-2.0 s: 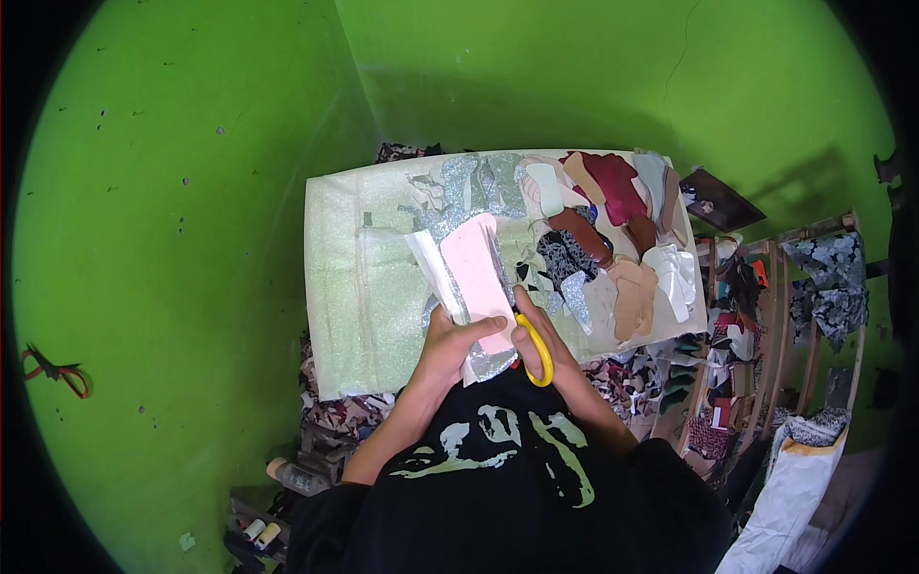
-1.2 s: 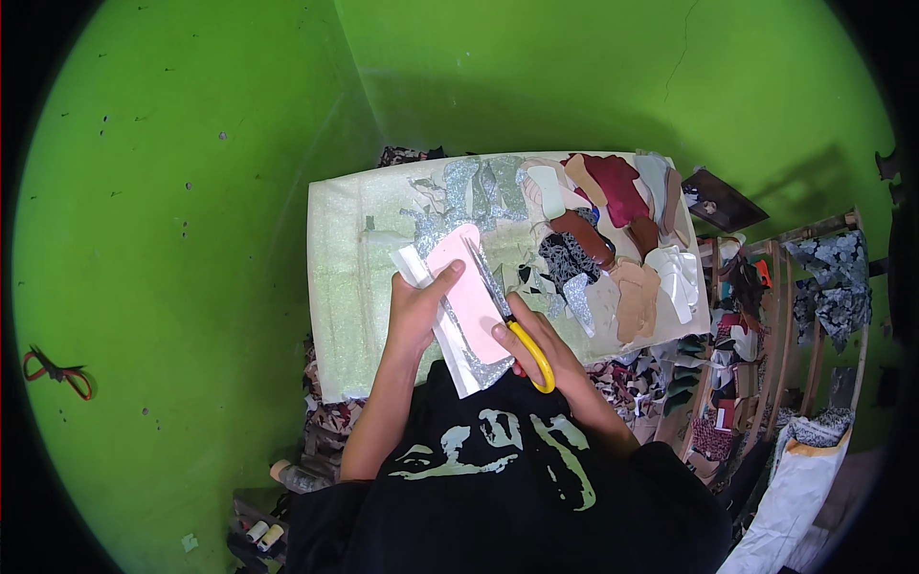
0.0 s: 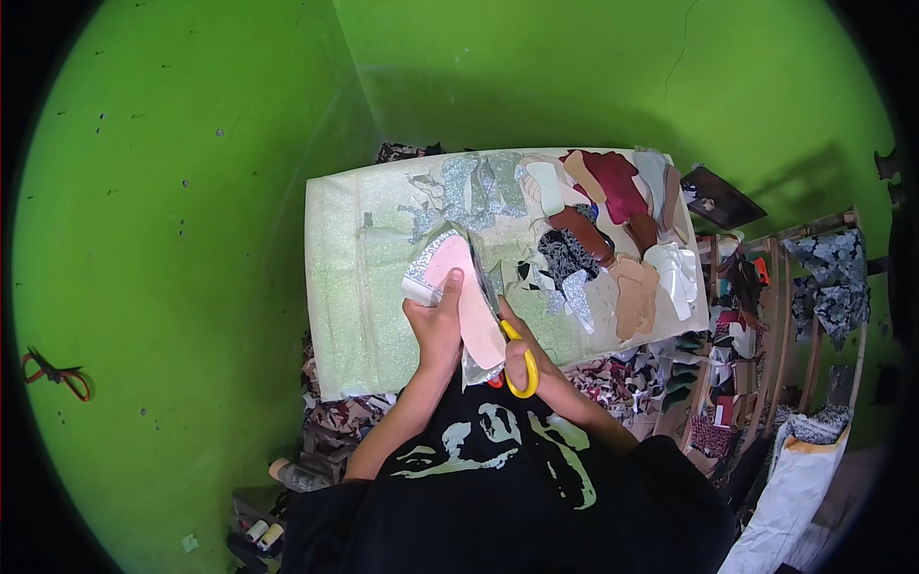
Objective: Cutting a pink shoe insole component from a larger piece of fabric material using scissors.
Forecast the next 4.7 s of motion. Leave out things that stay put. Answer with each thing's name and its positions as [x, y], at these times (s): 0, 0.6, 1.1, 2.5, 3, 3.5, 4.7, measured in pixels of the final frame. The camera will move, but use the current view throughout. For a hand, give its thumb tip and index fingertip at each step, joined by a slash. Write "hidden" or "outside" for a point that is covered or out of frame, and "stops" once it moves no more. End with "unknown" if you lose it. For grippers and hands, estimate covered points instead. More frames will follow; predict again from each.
pink shoe pattern template: [468, 298] [458, 299] [467, 299] [459, 349] [458, 345] [450, 351] [441, 358]
scissors with yellow and red handles: [504, 326] [503, 317] [498, 322] [545, 329] [549, 328] [553, 336] [551, 347]
left hand: [458, 272]/[449, 261] [444, 271]/[434, 255] [458, 279]/[450, 265] [476, 317]/[475, 294] [478, 317]/[478, 292] [477, 327]/[479, 303] [471, 341]/[473, 313]
right hand: [524, 352]/[483, 299] [509, 348]/[494, 303] [487, 341]/[488, 315] [534, 378]/[550, 323] [547, 379]/[554, 329] [550, 380]/[557, 334] [552, 404]/[555, 345]

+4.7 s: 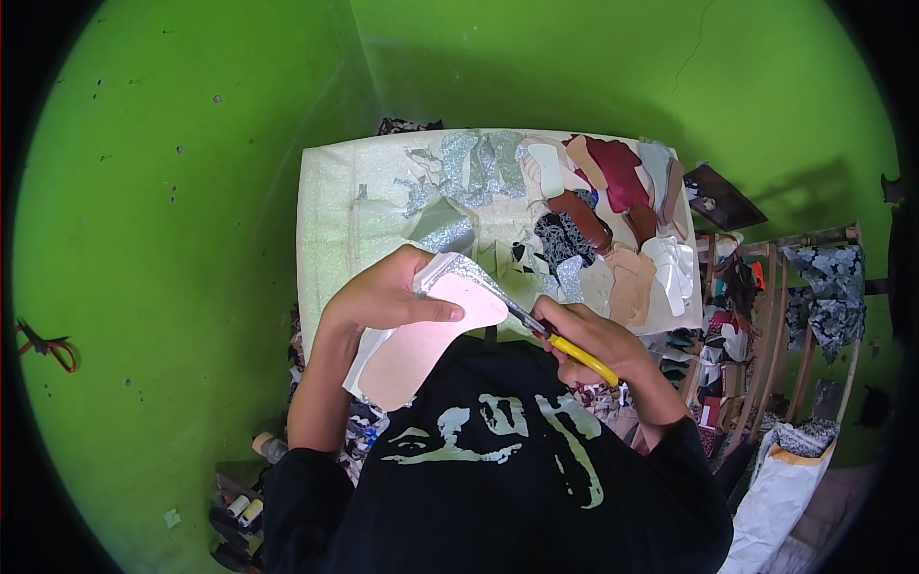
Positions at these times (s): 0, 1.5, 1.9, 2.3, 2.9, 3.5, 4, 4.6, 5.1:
pink shoe pattern template: [428, 336] [427, 356] [428, 362] [441, 320] [455, 262] [457, 262] [494, 292] [441, 260] [426, 243]
silver glitter fabric piece: [435, 283] [439, 304] [441, 311] [422, 280] [445, 296] [452, 295] [511, 315] [465, 244] [422, 211]
scissors with yellow and red handles: [543, 331] [530, 337] [525, 337] [545, 300] [537, 287] [554, 285] [590, 245] [569, 262] [515, 304]
left hand: [459, 319]/[463, 290] [464, 347]/[459, 322] [470, 356]/[465, 324] [469, 304]/[461, 288] [439, 229]/[429, 213] [433, 234]/[423, 220] [457, 308]/[470, 272] [459, 300]/[444, 234] [463, 250]/[421, 220]
right hand: [541, 391]/[547, 329] [522, 397]/[541, 320] [514, 397]/[536, 326] [514, 355]/[526, 303] [490, 319]/[508, 280] [506, 310]/[531, 272] [550, 275]/[563, 231] [571, 263]/[549, 259] [505, 325]/[500, 300]

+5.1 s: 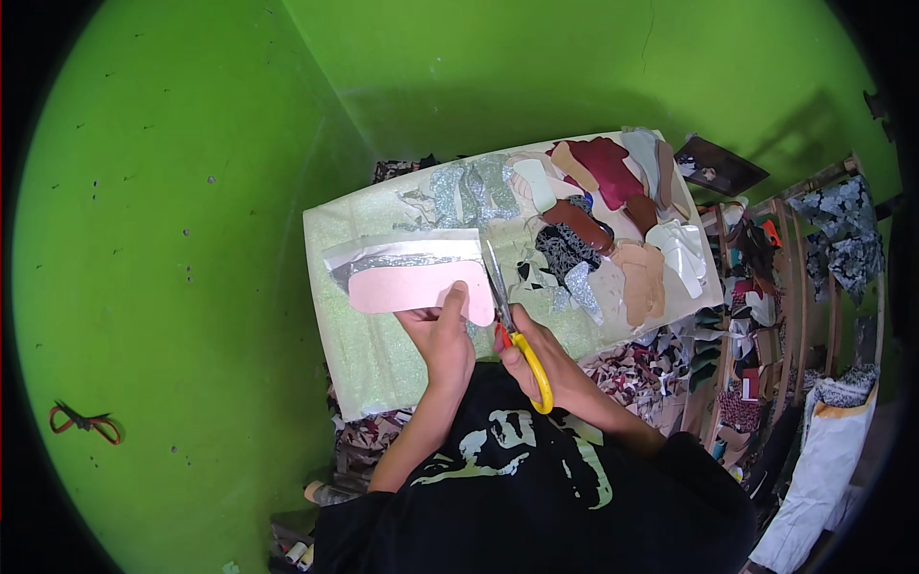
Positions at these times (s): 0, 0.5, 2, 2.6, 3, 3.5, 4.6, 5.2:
pink shoe pattern template: [421, 287] [425, 289] [423, 289] [427, 283] [428, 283] [463, 282] [541, 286] [557, 288]
silver glitter fabric piece: [411, 258] [415, 259] [418, 259] [430, 253] [437, 253] [481, 257] [560, 262] [575, 265]
scissors with yellow and red handles: [511, 329] [511, 325] [519, 327] [526, 330] [526, 335] [548, 343] [604, 340] [609, 335]
left hand: [456, 286]/[413, 267] [462, 285]/[420, 272] [466, 296]/[427, 271] [465, 300]/[432, 264] [468, 302]/[434, 263] [495, 316]/[465, 252] [568, 319]/[542, 257] [579, 320]/[565, 266]
right hand: [501, 352]/[500, 326] [493, 347]/[510, 322] [527, 359]/[510, 330] [518, 367]/[523, 330] [519, 372]/[521, 336] [553, 372]/[544, 344] [599, 364]/[595, 340] [601, 363]/[598, 327]

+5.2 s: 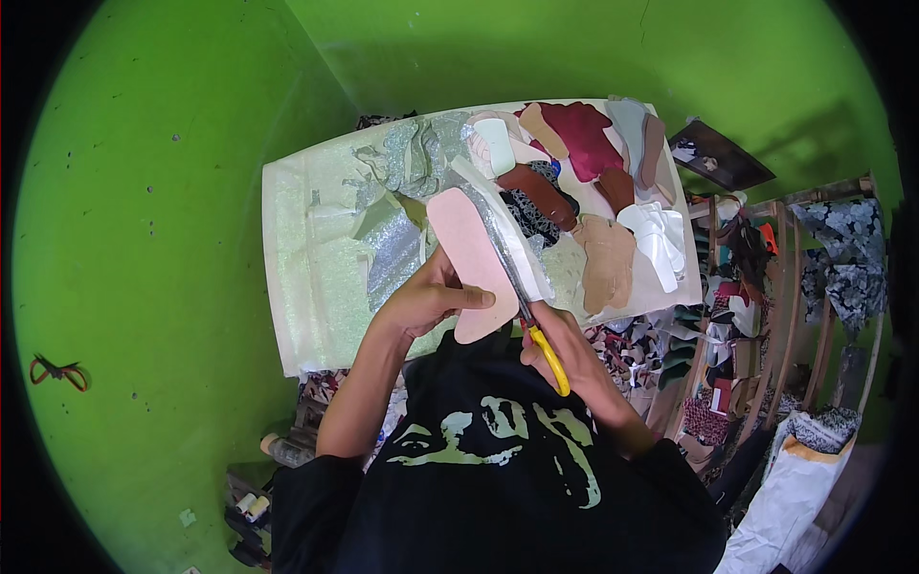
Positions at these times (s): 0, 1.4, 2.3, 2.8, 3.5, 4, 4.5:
pink shoe pattern template: [472, 261] [509, 280] [471, 259] [476, 276] [474, 282] [464, 291] [481, 306]
silver glitter fabric piece: [497, 237] [523, 250] [469, 213] [460, 219] [457, 222] [454, 225] [476, 232]
scissors with yellow and red handles: [531, 324] [547, 309] [565, 298] [549, 287] [535, 304] [526, 319] [523, 314]
left hand: [490, 302]/[490, 237] [518, 329]/[532, 277] [501, 297]/[479, 236] [491, 286]/[490, 249] [457, 243]/[459, 229] [451, 243]/[451, 230] [482, 255]/[484, 234]
right hand: [511, 356]/[525, 311] [516, 347]/[532, 284] [534, 332]/[541, 296] [514, 313]/[526, 289] [505, 324]/[516, 301] [506, 349]/[527, 311] [499, 338]/[508, 295]

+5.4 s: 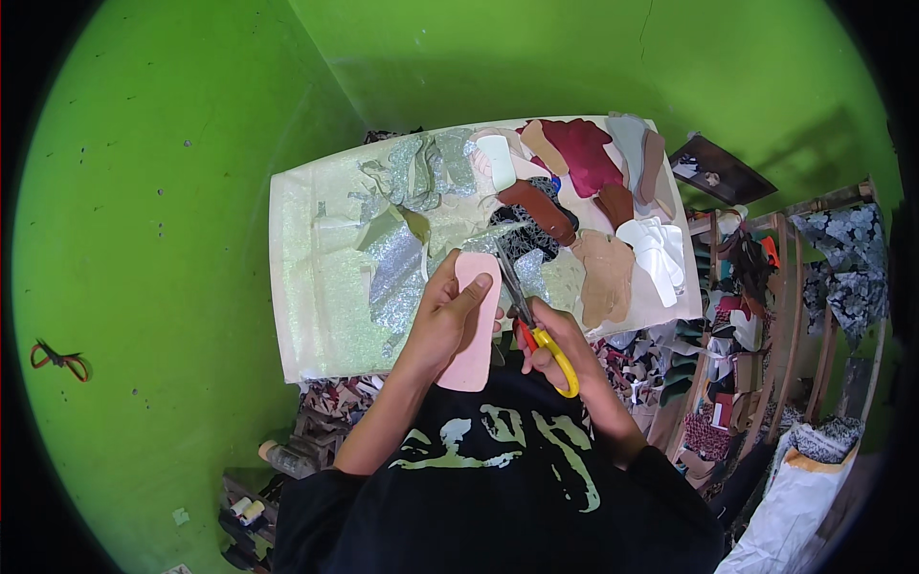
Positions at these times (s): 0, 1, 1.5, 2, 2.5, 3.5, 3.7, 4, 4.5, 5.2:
pink shoe pattern template: [474, 321] [465, 324] [458, 324] [452, 326] [451, 325] [453, 336] [455, 343] [454, 348] [456, 335] [463, 331]
scissors with yellow and red handles: [530, 321] [536, 324] [543, 327] [544, 332] [552, 330] [558, 330] [556, 333] [559, 333] [561, 327] [536, 326]
left hand: [488, 275]/[489, 259] [491, 281]/[494, 262] [489, 289]/[491, 276] [496, 300]/[503, 278] [492, 299]/[501, 283] [496, 323]/[494, 317] [494, 331]/[496, 313] [495, 338]/[496, 321] [494, 322]/[495, 315] [479, 295]/[482, 294]
right hand: [512, 349]/[526, 332] [519, 361]/[532, 327] [520, 369]/[535, 330] [538, 390]/[547, 329] [539, 382]/[557, 329] [542, 395]/[551, 309] [547, 401]/[555, 307] [552, 399]/[558, 310] [549, 403]/[551, 305] [510, 381]/[531, 311]

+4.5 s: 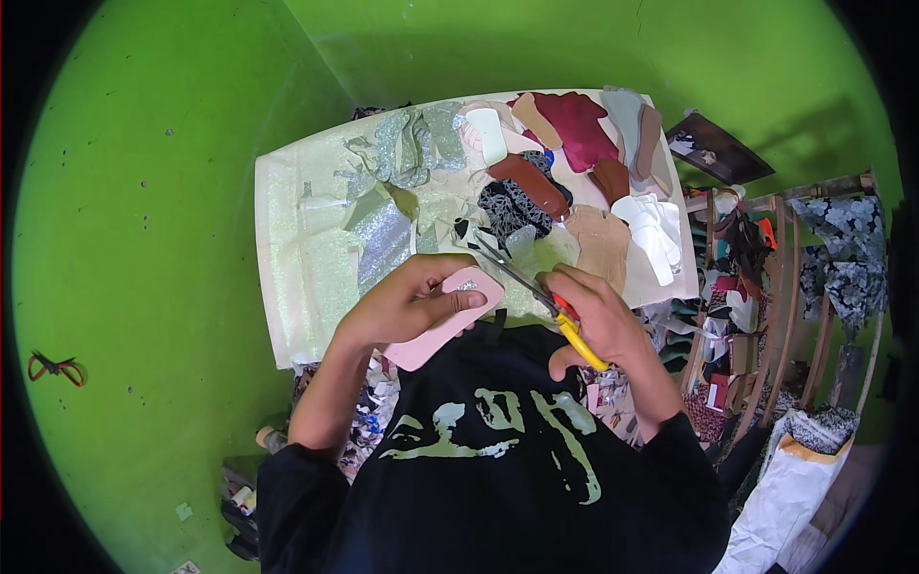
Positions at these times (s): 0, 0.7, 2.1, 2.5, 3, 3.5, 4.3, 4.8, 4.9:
pink shoe pattern template: [445, 319] [453, 313] [360, 271] [367, 264] [376, 298] [392, 295] [380, 294] stops
silver glitter fabric piece: hidden hidden hidden hidden [362, 287] [336, 273] [457, 274] [522, 264] [522, 262]
scissors with yellow and red handles: [556, 310] [529, 309] [441, 279] stops
left hand: [485, 305]/[486, 297] [469, 276]/[473, 274] [320, 253]/[329, 244] [330, 265]/[336, 259] [356, 302]/[366, 300] [326, 277]/[341, 272] [433, 254]/[437, 251] [501, 245]/[497, 245] [499, 244]/[494, 243]
right hand: [544, 389]/[545, 285] [502, 365]/[524, 292] [446, 306]/[447, 272] [374, 287]/[385, 276] [373, 286]/[378, 268] [391, 289]/[394, 269] [470, 307]/[476, 304] [535, 297]/[543, 294] [534, 295]/[542, 293]

